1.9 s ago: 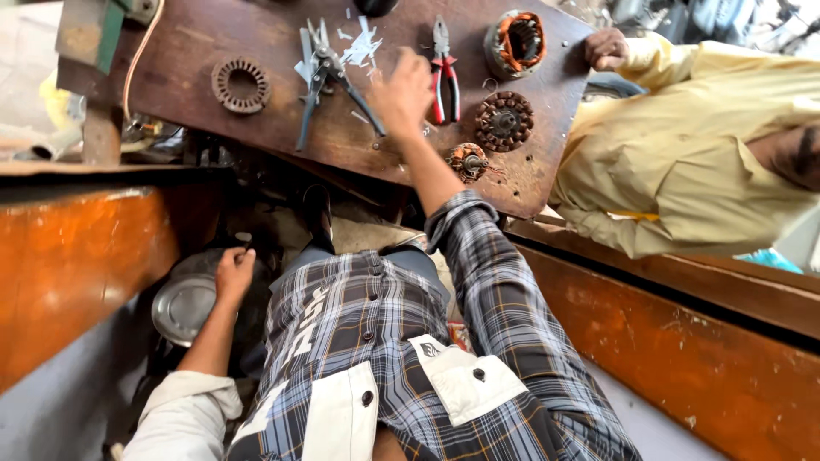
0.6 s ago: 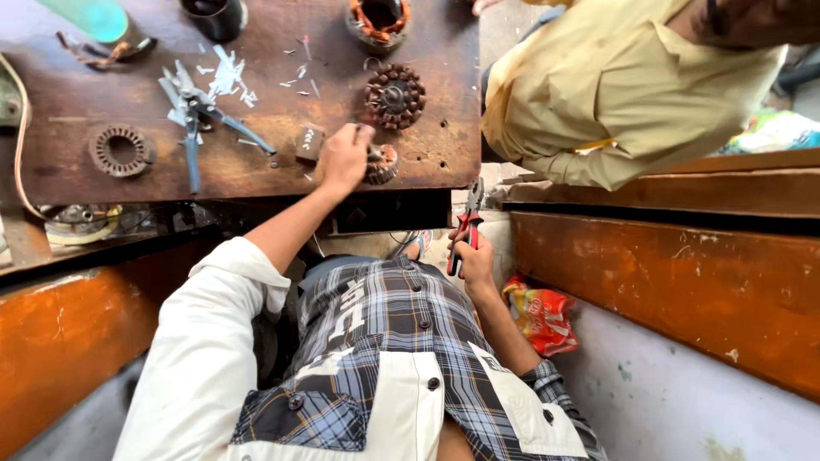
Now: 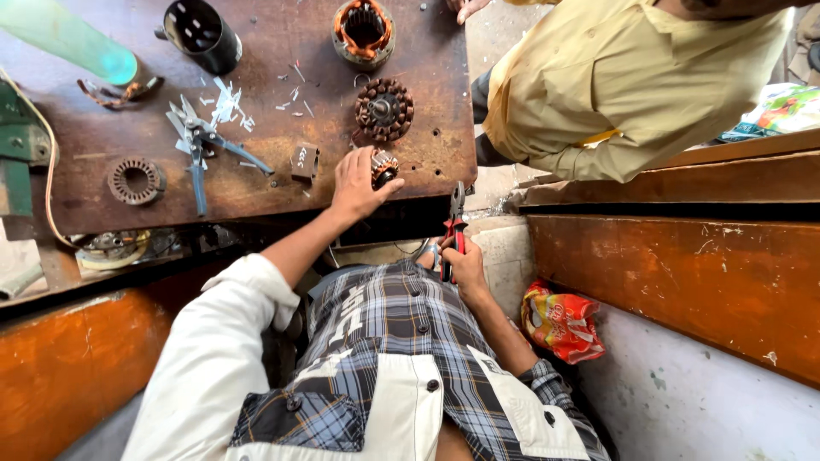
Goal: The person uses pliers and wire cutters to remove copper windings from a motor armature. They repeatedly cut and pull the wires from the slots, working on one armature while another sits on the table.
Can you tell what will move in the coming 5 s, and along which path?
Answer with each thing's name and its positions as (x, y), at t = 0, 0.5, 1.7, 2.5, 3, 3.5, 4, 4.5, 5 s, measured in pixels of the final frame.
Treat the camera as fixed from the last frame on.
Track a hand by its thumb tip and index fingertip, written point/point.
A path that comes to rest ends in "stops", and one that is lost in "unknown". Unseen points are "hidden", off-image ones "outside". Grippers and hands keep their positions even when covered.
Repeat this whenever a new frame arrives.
red and black pliers: (455, 228) (443, 220) (397, 217) (392, 202) (399, 205) (390, 215) (391, 217) (380, 185) (404, 213)
copper-wound motor armature with steel core: (381, 169) (381, 173) (356, 158) (360, 145) (359, 150) (349, 143) (353, 150) (355, 141) (367, 152)
left hand: (398, 180)/(369, 146) (386, 159)/(385, 160) (353, 165)/(365, 133) (339, 143)/(350, 126) (329, 139)/(351, 122) (306, 128)/(343, 109) (332, 145)/(363, 128) (339, 142)/(344, 118) (337, 138)/(358, 126)
right hand: (445, 253)/(443, 250) (443, 256)/(430, 223) (423, 270)/(379, 245) (394, 252)/(379, 195) (406, 261)/(392, 210) (424, 265)/(357, 222) (411, 276)/(370, 245) (372, 215)/(375, 165) (401, 260)/(386, 213)

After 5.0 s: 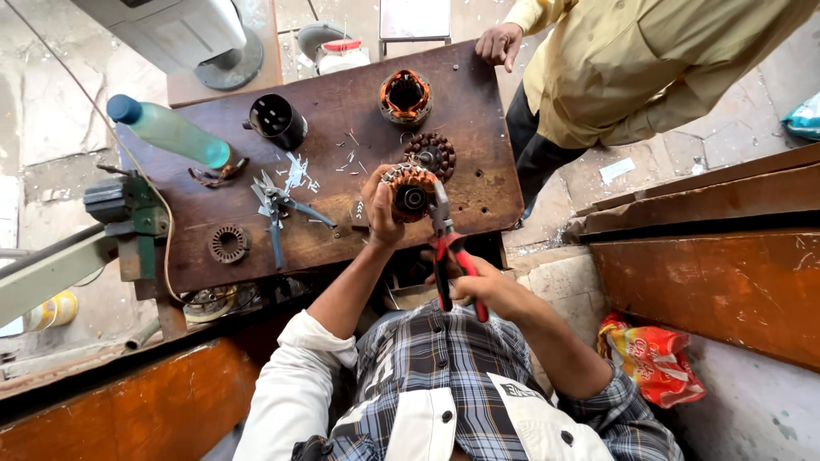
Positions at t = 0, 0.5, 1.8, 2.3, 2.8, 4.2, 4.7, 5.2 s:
red and black pliers: (448, 243) (445, 241) (445, 244) (435, 252) (430, 246) (425, 240) (441, 243) (436, 216)
copper-wound motor armature with steel core: (410, 192) (395, 170) (390, 196) (402, 205) (394, 195) (393, 170) (396, 185) (396, 178)
left hand: (383, 184)/(402, 170) (381, 177)/(367, 160) (361, 185)/(396, 177) (380, 200)/(403, 186) (369, 190)/(394, 178) (372, 174)/(374, 160) (367, 184)/(401, 167) (406, 188)/(373, 175)
right hand: (451, 288)/(435, 245) (476, 292)/(416, 250) (472, 302)/(431, 277) (440, 294)/(421, 261) (427, 287)/(421, 273) (455, 289)/(397, 244) (464, 296)/(429, 267) (432, 223)/(439, 184)

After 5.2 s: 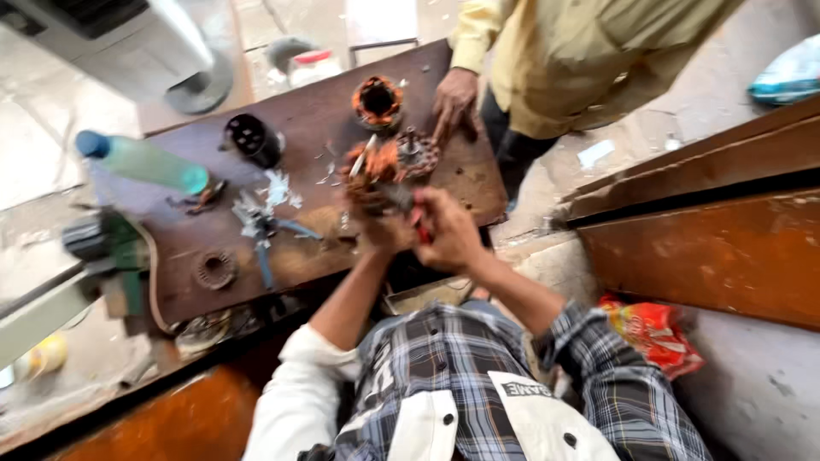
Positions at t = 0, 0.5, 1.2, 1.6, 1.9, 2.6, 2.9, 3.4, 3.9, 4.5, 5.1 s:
red and black pliers: (415, 213) (436, 203) (400, 217) (389, 226) (398, 235) (392, 239) (407, 246) (410, 246) (406, 249) (417, 252) (454, 252)
copper-wound motor armature with steel core: (373, 175) (358, 182) (343, 175) (348, 180) (349, 183) (355, 190) (362, 192) (364, 189) (368, 198) (374, 206) (405, 206)
small clump of copper wire: hidden (422, 150) (444, 178) stops
left hand: (383, 185)/(349, 174) (329, 179)/(333, 170) (311, 182)/(334, 164) (314, 178)/(342, 168) (326, 189)/(341, 163) (334, 203)/(328, 183) (325, 197)/(346, 171) (325, 198)/(347, 165) (341, 199)/(365, 175) (315, 194)/(364, 178) (403, 195)/(406, 195)
right hand: (411, 220)/(417, 180) (430, 227)/(422, 218) (427, 251)/(378, 235) (422, 257)/(361, 246) (427, 274)/(382, 269) (398, 273)/(381, 252) (430, 291)/(382, 249) (446, 287)/(378, 270) (412, 292)/(393, 268) (425, 287)/(409, 256) (472, 288)/(449, 258)

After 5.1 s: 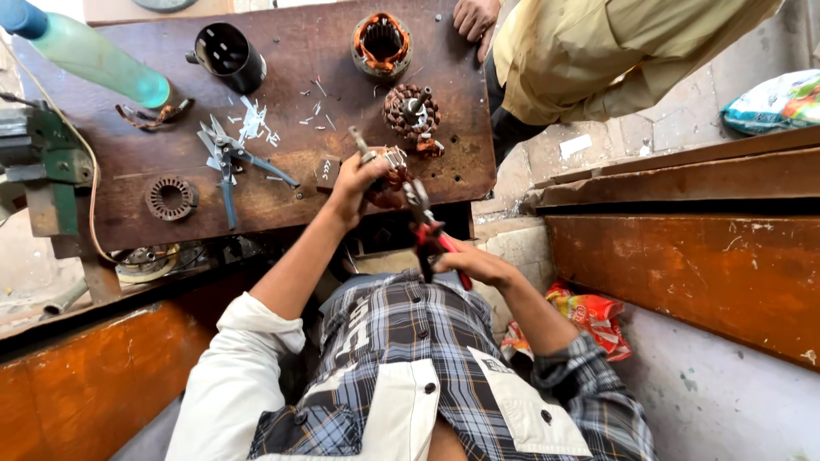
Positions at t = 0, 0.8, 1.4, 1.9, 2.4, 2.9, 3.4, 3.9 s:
red and black pliers: (428, 230) (466, 172) stops
blue-handled metal snips: (232, 156) (232, 156) (232, 156) (218, 155) (233, 205) (213, 255) (223, 254) (230, 255)
copper-wound motor armature with steel core: (384, 177) (382, 216) (239, 283) (113, 294) (101, 271) (126, 236) (119, 244) (110, 246)
left hand: (384, 165)/(387, 166) (402, 242)/(380, 173) (199, 275)/(226, 254) (70, 301)/(99, 274) (65, 257)/(85, 247) (128, 221)/(121, 208) (121, 223)/(123, 211) (79, 216)/(129, 218)
right hand: (442, 268)/(422, 236) (415, 216)/(416, 187) (249, 190)/(260, 179) (211, 198)/(250, 133) (239, 240)/(230, 197) (245, 286)/(221, 228) (251, 285)/(222, 226) (256, 274)/(220, 239)

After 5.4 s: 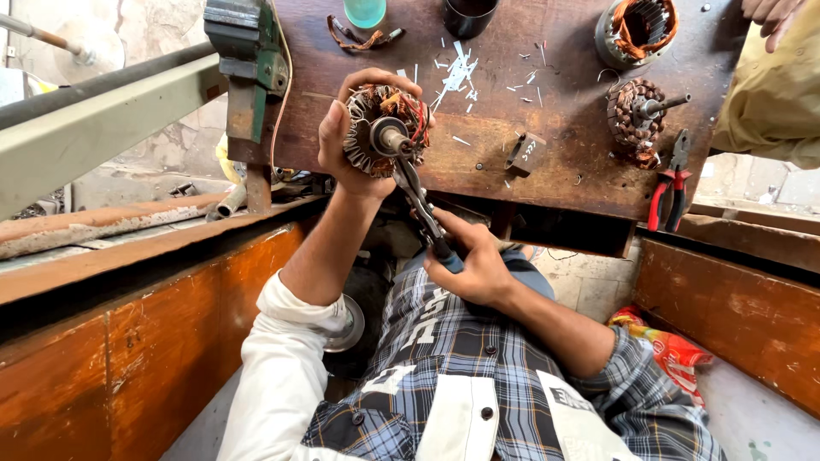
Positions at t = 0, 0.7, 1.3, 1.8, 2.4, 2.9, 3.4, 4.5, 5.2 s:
red and black pliers: (673, 179) (673, 179) (673, 179) (673, 179) (673, 179) (673, 179) (673, 179) (629, 184) (608, 204)
blue-handled metal snips: (423, 215) (462, 236) (446, 230) (441, 187) (403, 94) (383, 91) stops
copper-wound motor armature with steel core: (384, 129) (375, 123) (384, 136) (329, 135) (329, 240) (401, 206) (485, 175) (543, 162) (496, 119)
left hand: (331, 105)/(382, 77) (330, 72)/(401, 82) (352, 87)/(414, 105) (286, 98)/(346, 120) (279, 229)/(341, 222) (360, 183)/(405, 185) (456, 158)/(484, 169) (544, 172)/(538, 136) (470, 99)/(498, 100)
right hand: (429, 267)/(421, 209) (475, 296)/(444, 229) (461, 289)/(433, 228) (438, 228)/(447, 157) (363, 111)/(427, 68) (421, 243)/(425, 204) (491, 177)/(492, 150) (603, 196)/(617, 186) (580, 244)/(574, 217)

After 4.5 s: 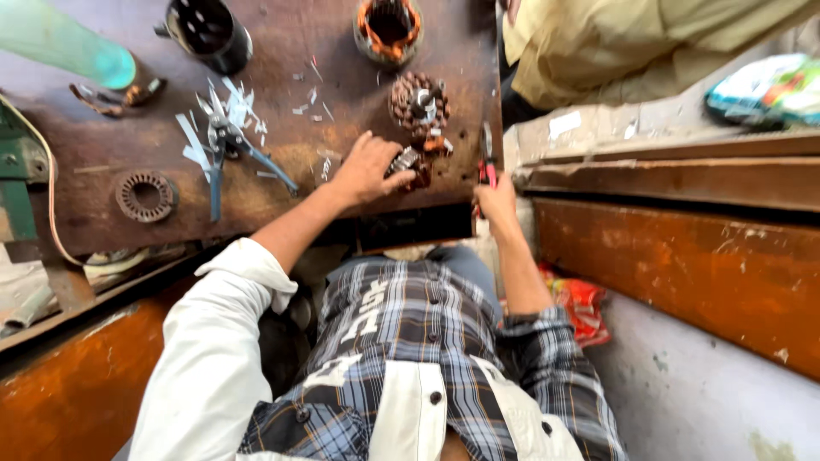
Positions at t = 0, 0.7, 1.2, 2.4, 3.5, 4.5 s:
red and black pliers: (487, 169) (453, 193) (386, 216) (398, 198) (409, 210) (411, 221)
copper-wound motor armature with steel core: (407, 168) (351, 139) (346, 143) (335, 139) (331, 115) (328, 140)
left hand: (409, 177)/(397, 145) (316, 126)/(348, 120) (315, 124)/(352, 124) (307, 136)/(334, 115) (297, 105)/(336, 91) (304, 109)/(343, 122)
right hand: (477, 184)/(487, 173) (457, 235)/(446, 211) (431, 268)/(382, 221) (398, 255)/(379, 195) (425, 277)/(377, 214) (449, 284)/(385, 232)

